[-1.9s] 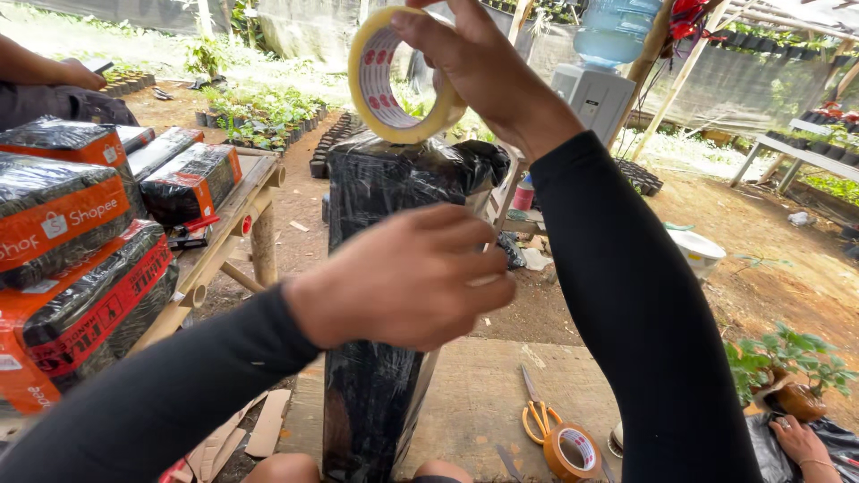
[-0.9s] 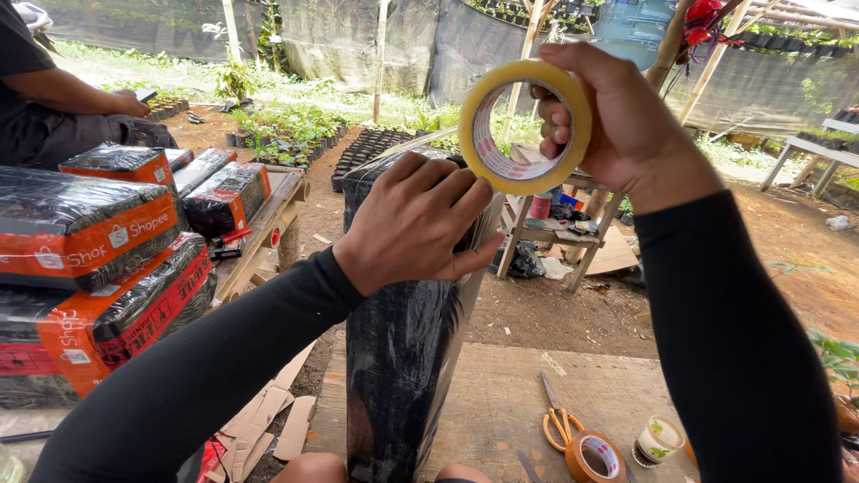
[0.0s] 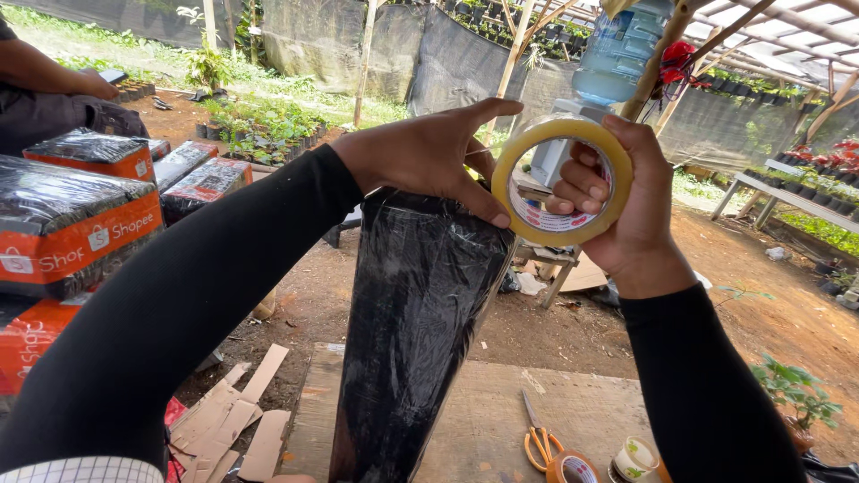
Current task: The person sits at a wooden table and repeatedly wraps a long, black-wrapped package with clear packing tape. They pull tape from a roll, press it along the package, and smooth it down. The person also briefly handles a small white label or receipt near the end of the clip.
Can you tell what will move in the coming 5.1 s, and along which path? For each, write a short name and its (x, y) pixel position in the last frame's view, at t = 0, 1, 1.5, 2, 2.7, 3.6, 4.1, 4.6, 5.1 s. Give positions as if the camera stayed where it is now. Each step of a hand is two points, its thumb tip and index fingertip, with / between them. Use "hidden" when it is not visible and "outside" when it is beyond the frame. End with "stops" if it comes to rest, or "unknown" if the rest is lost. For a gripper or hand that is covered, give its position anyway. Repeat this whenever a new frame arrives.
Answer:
long black-wrapped package: (409, 329) (410, 320) (359, 352) (339, 348) (377, 441) (388, 443) (369, 453) (334, 466) (333, 467)
clear packing tape roll: (561, 181) (529, 305) (438, 249) (328, 223) (233, 395) (264, 401) (506, 418) (559, 442) (558, 453)
left hand: (496, 229)/(517, 108) (503, 251)/(535, 150) (313, 277)/(381, 214) (270, 297)/(271, 181) (216, 422)/(208, 375) (224, 372)/(220, 375) (224, 373)/(221, 372) (212, 381)/(203, 386) (213, 380)/(199, 390)
right hand: (618, 115)/(601, 162) (577, 261)/(566, 304) (421, 393)/(420, 378) (491, 385)/(475, 412) (508, 423)/(524, 428) (271, 429)/(287, 399) (500, 407)/(507, 410) (557, 429)/(570, 442) (550, 443)/(566, 455)

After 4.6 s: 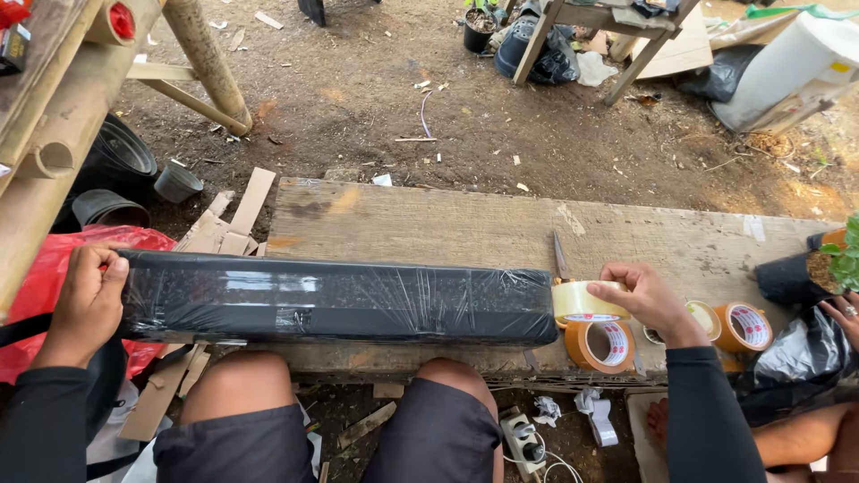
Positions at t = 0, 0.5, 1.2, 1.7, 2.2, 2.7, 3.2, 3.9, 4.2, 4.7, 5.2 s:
clear packing tape roll: (591, 302) (586, 308) (578, 307) (575, 303) (587, 297) (596, 300) (600, 304) (605, 225) (478, 300) (391, 428) (365, 448)
small cutter blade: (532, 360) (532, 360) (532, 360) (532, 360) (532, 360) (548, 381) (584, 345) (544, 358) hidden hidden hidden
left hand: (129, 246)/(123, 251) (133, 244)/(120, 255) (390, 307)/(331, 252) (569, 350)/(540, 284) (552, 311)/(587, 298) (555, 316)/(584, 306) (560, 318)/(587, 308) (595, 268)/(600, 231) (448, 344)/(467, 294) (362, 451)/(377, 431) (324, 415)/(333, 386)
right hand: (591, 288)/(605, 301) (578, 298)/(596, 310) (568, 291)/(586, 305) (558, 299)/(578, 288) (612, 291)/(622, 289) (528, 367)/(546, 383) (582, 364)/(587, 351) (544, 363)/(550, 364) (563, 335)/(581, 318) (536, 332)/(569, 293) (382, 474)/(390, 445)

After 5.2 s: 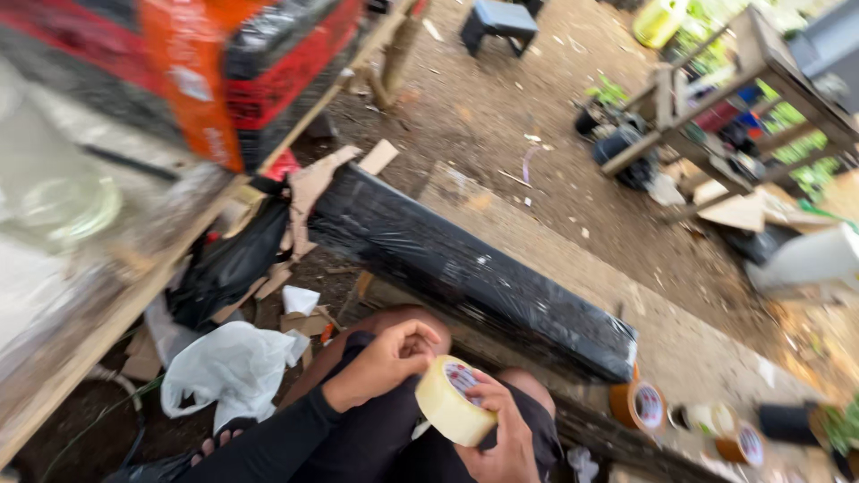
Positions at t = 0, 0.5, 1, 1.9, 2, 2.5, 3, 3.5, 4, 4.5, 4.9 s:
long black-wrapped package: (470, 275) (470, 275) (470, 275) (470, 275) (470, 275) (460, 269) (469, 275) (468, 245) (472, 228) (470, 229) (436, 255)
clear packing tape roll: (456, 400) (537, 478) outside (554, 385) (550, 382) (540, 372) (525, 374) (574, 308) (586, 284) (544, 332) (539, 371)
left hand: (433, 359)/(441, 341) (515, 434)/(538, 426) (776, 448)/(782, 431) (606, 293)/(592, 290) (601, 295)/(585, 294) (515, 344)/(583, 304) (518, 341)/(590, 295) (540, 314)/(583, 244) (524, 303)/(566, 240) (523, 300)/(565, 240) (511, 321)/(553, 289)
right hand: (459, 427)/(481, 406) outside outside (562, 376)/(548, 375) (558, 379)/(545, 377) (544, 375)/(530, 377) (540, 372)/(521, 370) (587, 314)/(575, 304) (604, 289)/(587, 288) (561, 335)/(544, 332) (564, 374)/(541, 370)

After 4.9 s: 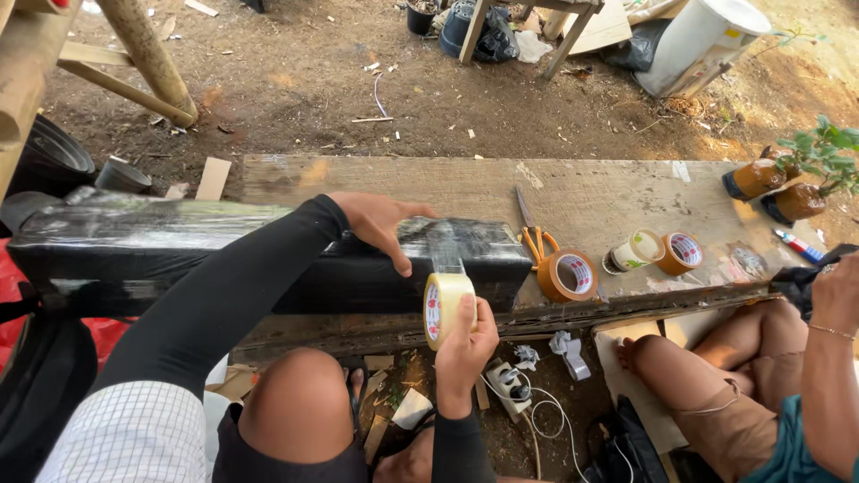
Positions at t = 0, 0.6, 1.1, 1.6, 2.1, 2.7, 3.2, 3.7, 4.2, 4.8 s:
long black-wrapped package: (275, 262) (289, 213) (294, 197) (293, 200) (289, 263) (309, 224) (310, 223) (309, 220) (301, 223) (301, 223)
clear packing tape roll: (448, 310) (447, 194) (448, 228) (431, 271) (448, 293) (446, 217) (437, 311) (424, 298) (425, 306) (429, 316)
left hand: (400, 277)/(434, 217) (411, 272)/(418, 172) (419, 248)/(419, 152) (404, 254)/(421, 156) (395, 275)/(447, 207) (396, 283)/(418, 190) (394, 286)/(412, 186) (392, 287)/(441, 266) (416, 270)/(400, 260) (440, 316)/(425, 280)
right hand: (470, 300)/(452, 307) (464, 183)/(446, 182) (468, 209)/(451, 220) (449, 262)/(432, 272) (477, 282)/(453, 285) (467, 224)/(456, 229) (457, 305)/(446, 308) (442, 295)/(432, 302) (434, 289)/(437, 298) (507, 281)/(521, 273)

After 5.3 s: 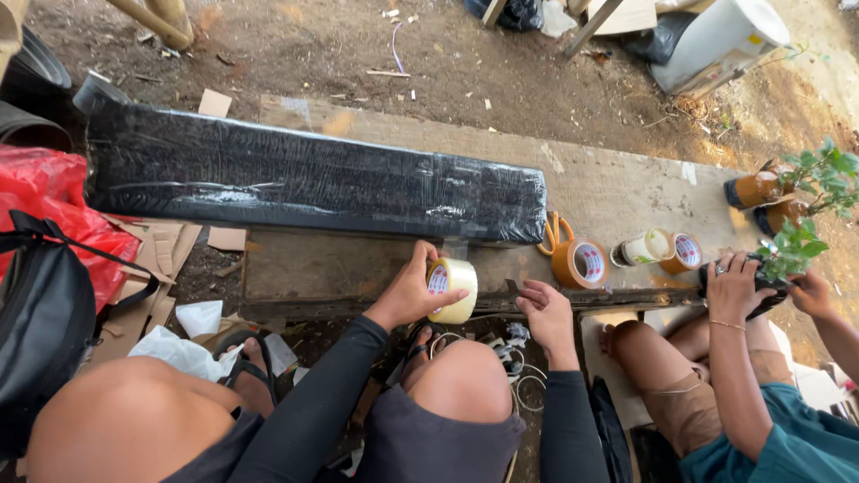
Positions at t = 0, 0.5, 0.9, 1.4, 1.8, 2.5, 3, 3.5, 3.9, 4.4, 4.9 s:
long black-wrapped package: (319, 181) (319, 181) (319, 181) (345, 183) (336, 176) (395, 188) stops
clear packing tape roll: (451, 290) (453, 291) (445, 291) (285, 348) (280, 388) (183, 221) (178, 176) (313, 229) (292, 282) (278, 270) (289, 269)
small cutter blade: (514, 287) (475, 245) hidden hidden hidden hidden (487, 259) stops
left hand: (463, 294)/(434, 260) (471, 295)/(446, 257) (466, 295)/(461, 264) (316, 360)/(313, 327) (308, 401)/(315, 359) (192, 229)/(194, 144) (136, 106)/(190, 117) (289, 190)/(274, 158) (247, 133)/(233, 106) (265, 147)/(243, 121) (262, 131)/(268, 134)
right hand: (517, 295)/(523, 275) (493, 264)/(478, 252) (455, 248)/(466, 202) (433, 246)/(429, 157) (363, 236)/(312, 131) (336, 264)/(348, 158) (327, 247)/(370, 178) (297, 287)/(321, 237) (278, 288)/(296, 280) (274, 279)/(284, 278) (289, 277)/(297, 276)

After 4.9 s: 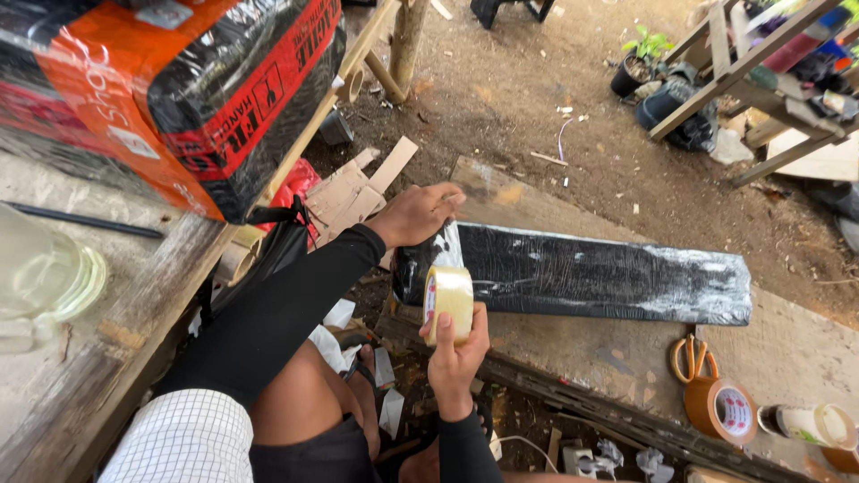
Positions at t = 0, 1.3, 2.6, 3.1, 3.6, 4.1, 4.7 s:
long black-wrapped package: (570, 275) (573, 279) (592, 277) (573, 263) (588, 267) (573, 267) (576, 312)
clear packing tape roll: (448, 305) (437, 349) (468, 310) (467, 333) (443, 347) (437, 344) (436, 376)
left hand: (469, 189)/(463, 190) (452, 223)/(465, 221) (466, 271)/(475, 199) (417, 319)/(455, 235) (421, 347)/(483, 275) (391, 303)/(453, 304) (374, 362)/(448, 322)
right hand: (449, 312)/(449, 312) (444, 349)/(436, 354) (477, 284)/(459, 291) (483, 316)/(466, 324) (451, 327)/(440, 338) (729, 233)/(751, 257) (753, 224)/(775, 235)

